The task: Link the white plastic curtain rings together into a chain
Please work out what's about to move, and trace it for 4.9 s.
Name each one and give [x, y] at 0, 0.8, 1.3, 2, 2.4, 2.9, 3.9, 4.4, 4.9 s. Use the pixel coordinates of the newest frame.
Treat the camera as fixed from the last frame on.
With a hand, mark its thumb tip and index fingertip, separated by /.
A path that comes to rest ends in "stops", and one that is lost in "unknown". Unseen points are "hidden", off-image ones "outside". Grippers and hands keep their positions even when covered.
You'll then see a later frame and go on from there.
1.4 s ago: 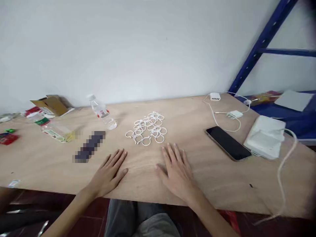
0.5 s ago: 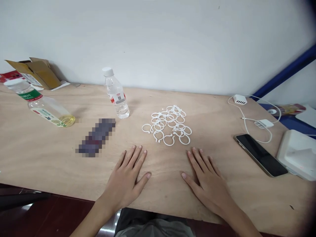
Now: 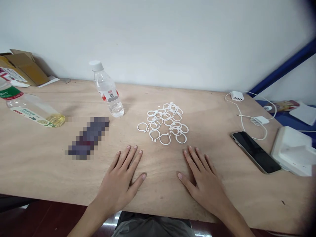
white plastic curtain ring: [155, 135] [155, 135] [155, 135] [152, 135] [152, 141] [153, 143] [147, 152] stops
white plastic curtain ring: [165, 140] [165, 140] [165, 140] [165, 140] [165, 140] [165, 140] [162, 130] [153, 137] [155, 134]

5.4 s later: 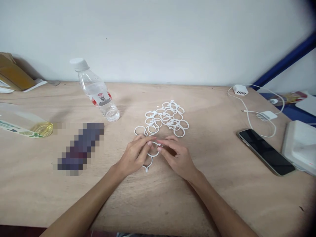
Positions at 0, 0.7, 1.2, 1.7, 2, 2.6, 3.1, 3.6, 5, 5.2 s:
white plastic curtain ring: [154, 149] [152, 148] [145, 187] stops
white plastic curtain ring: [140, 131] [140, 131] [139, 131] [144, 135] [152, 147] [151, 149] [159, 174] stops
white plastic curtain ring: hidden hidden hidden hidden [153, 131] [153, 131] [154, 134] [150, 147] stops
left hand: [151, 145]/[157, 139] [157, 151]/[159, 146] [136, 136]/[142, 129] [143, 140]/[145, 140] [155, 153]/[156, 137] [153, 155]/[159, 143] [145, 142]/[154, 137] [153, 148]/[156, 144] [158, 152]/[157, 148] [159, 152]/[157, 149]
right hand: [160, 148]/[155, 141] [162, 144]/[156, 145] [160, 154]/[153, 156] [162, 146]/[158, 141] [159, 146]/[154, 142] [160, 146]/[154, 146] [158, 152]/[151, 155] [157, 148]/[153, 144] stops

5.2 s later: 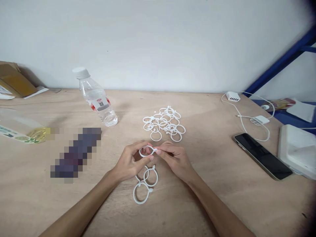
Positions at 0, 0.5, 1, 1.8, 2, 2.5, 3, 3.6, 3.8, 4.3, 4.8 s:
white plastic curtain ring: [147, 151] [142, 173] stops
white plastic curtain ring: [156, 136] [156, 136] [152, 147] [145, 159] [143, 156] [147, 150] [148, 151] [148, 151] [149, 152] [148, 152] [148, 160]
white plastic curtain ring: [176, 137] [176, 137] [176, 137] [176, 137] [176, 137] [176, 137] [176, 137] [176, 137] [175, 137] [166, 138] [158, 147]
left hand: [155, 156]/[154, 153] [147, 147]/[154, 141] [151, 152]/[154, 144] [148, 153]/[153, 155] [144, 147]/[150, 147] [146, 150]/[151, 138] [152, 155]/[153, 146] [153, 155]/[154, 149] [154, 158]/[155, 149] [155, 157]/[155, 148] [156, 161]/[155, 141]
right hand: [157, 150]/[151, 149] [161, 150]/[152, 144] [156, 153]/[149, 152] [160, 145]/[154, 142] [151, 159]/[147, 150] [156, 150]/[153, 149] [157, 149]/[154, 149] [157, 148]/[156, 152] [173, 139]/[171, 139] [167, 143]/[168, 147] [158, 156]/[158, 158]

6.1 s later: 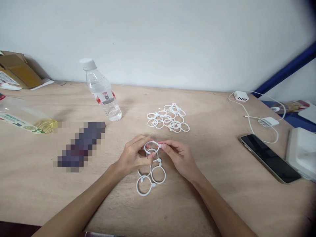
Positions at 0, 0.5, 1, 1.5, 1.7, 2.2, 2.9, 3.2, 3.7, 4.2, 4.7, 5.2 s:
white plastic curtain ring: [152, 147] [152, 148] [153, 150] [154, 148] [154, 149] [154, 148] [155, 148] [155, 149] [160, 155] stops
white plastic curtain ring: hidden hidden hidden hidden hidden [176, 130] [171, 136] [174, 129] [179, 132] [168, 138] [156, 144] [156, 147]
white plastic curtain ring: [185, 127] [185, 127] [185, 127] [183, 130] [186, 131] [188, 129] [193, 133] stops
left hand: [153, 150]/[154, 142] [154, 151]/[155, 145] [154, 153]/[157, 143] [154, 152]/[158, 141] [155, 152]/[159, 142] [156, 152]/[159, 142] [156, 152]/[159, 142] [156, 153]/[160, 142] [160, 156]/[162, 146] [159, 154]/[161, 146] [160, 156]/[159, 134] [159, 155]/[160, 136]
right hand: [161, 144]/[156, 144] [162, 144]/[158, 149] [175, 138]/[174, 133] [189, 130]/[186, 130] [192, 129]/[189, 130] [187, 130]/[186, 132] [174, 143]/[172, 144] [183, 132]/[182, 132] [182, 135]/[180, 135] [175, 138]/[170, 138] [158, 149]/[157, 151] [158, 149]/[158, 160]

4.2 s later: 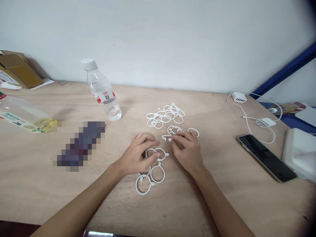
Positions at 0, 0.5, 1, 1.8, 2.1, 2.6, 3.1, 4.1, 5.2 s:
white plastic curtain ring: [168, 138] [156, 144] [155, 146] [153, 147] [153, 146] [153, 147] [160, 144] stops
white plastic curtain ring: [177, 131] [177, 131] [177, 131] [177, 131] [177, 131] [180, 128] [183, 131] [187, 130] [185, 132]
white plastic curtain ring: [172, 130] [172, 130] [172, 130] [172, 130] [172, 130] [173, 126] [177, 130] [186, 134] [183, 137]
left hand: [159, 153]/[161, 146] [159, 155]/[159, 134] [159, 155]/[160, 135] [159, 153]/[158, 145] [157, 153]/[158, 141] [157, 153]/[160, 139] [159, 152]/[161, 141] stops
right hand: [175, 138]/[169, 138] [157, 148]/[156, 151] [157, 148]/[158, 159] [160, 144]/[156, 143] [176, 136]/[173, 131] [185, 131]/[182, 131] [188, 130]/[185, 130] [191, 128]/[199, 125] [191, 128]/[189, 133]

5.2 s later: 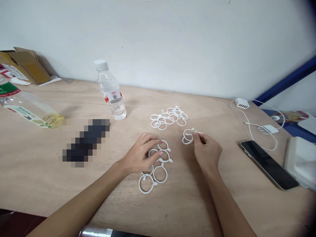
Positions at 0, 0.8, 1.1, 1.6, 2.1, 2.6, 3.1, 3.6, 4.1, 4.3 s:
white plastic curtain ring: [189, 134] [191, 130] [183, 131] [190, 135] [189, 132] [193, 131] [173, 138] [163, 143] stops
white plastic curtain ring: [187, 139] [182, 135] [178, 139] [184, 141] stops
left hand: [162, 152]/[165, 143] [161, 151]/[165, 143] [159, 147]/[161, 139] [184, 141]/[185, 142] [170, 123]/[170, 125] [180, 130]/[179, 135] [173, 147]/[171, 128] [165, 148]/[166, 141] [166, 149]/[165, 146] [165, 149]/[165, 144]
right hand: [195, 131]/[192, 136] [197, 130]/[194, 133] [190, 130]/[185, 135] [191, 131]/[183, 135] [191, 132]/[185, 133] [195, 134]/[189, 134] [179, 138]/[172, 142] [171, 141]/[167, 137] [171, 143]/[168, 143] [172, 142]/[168, 141]

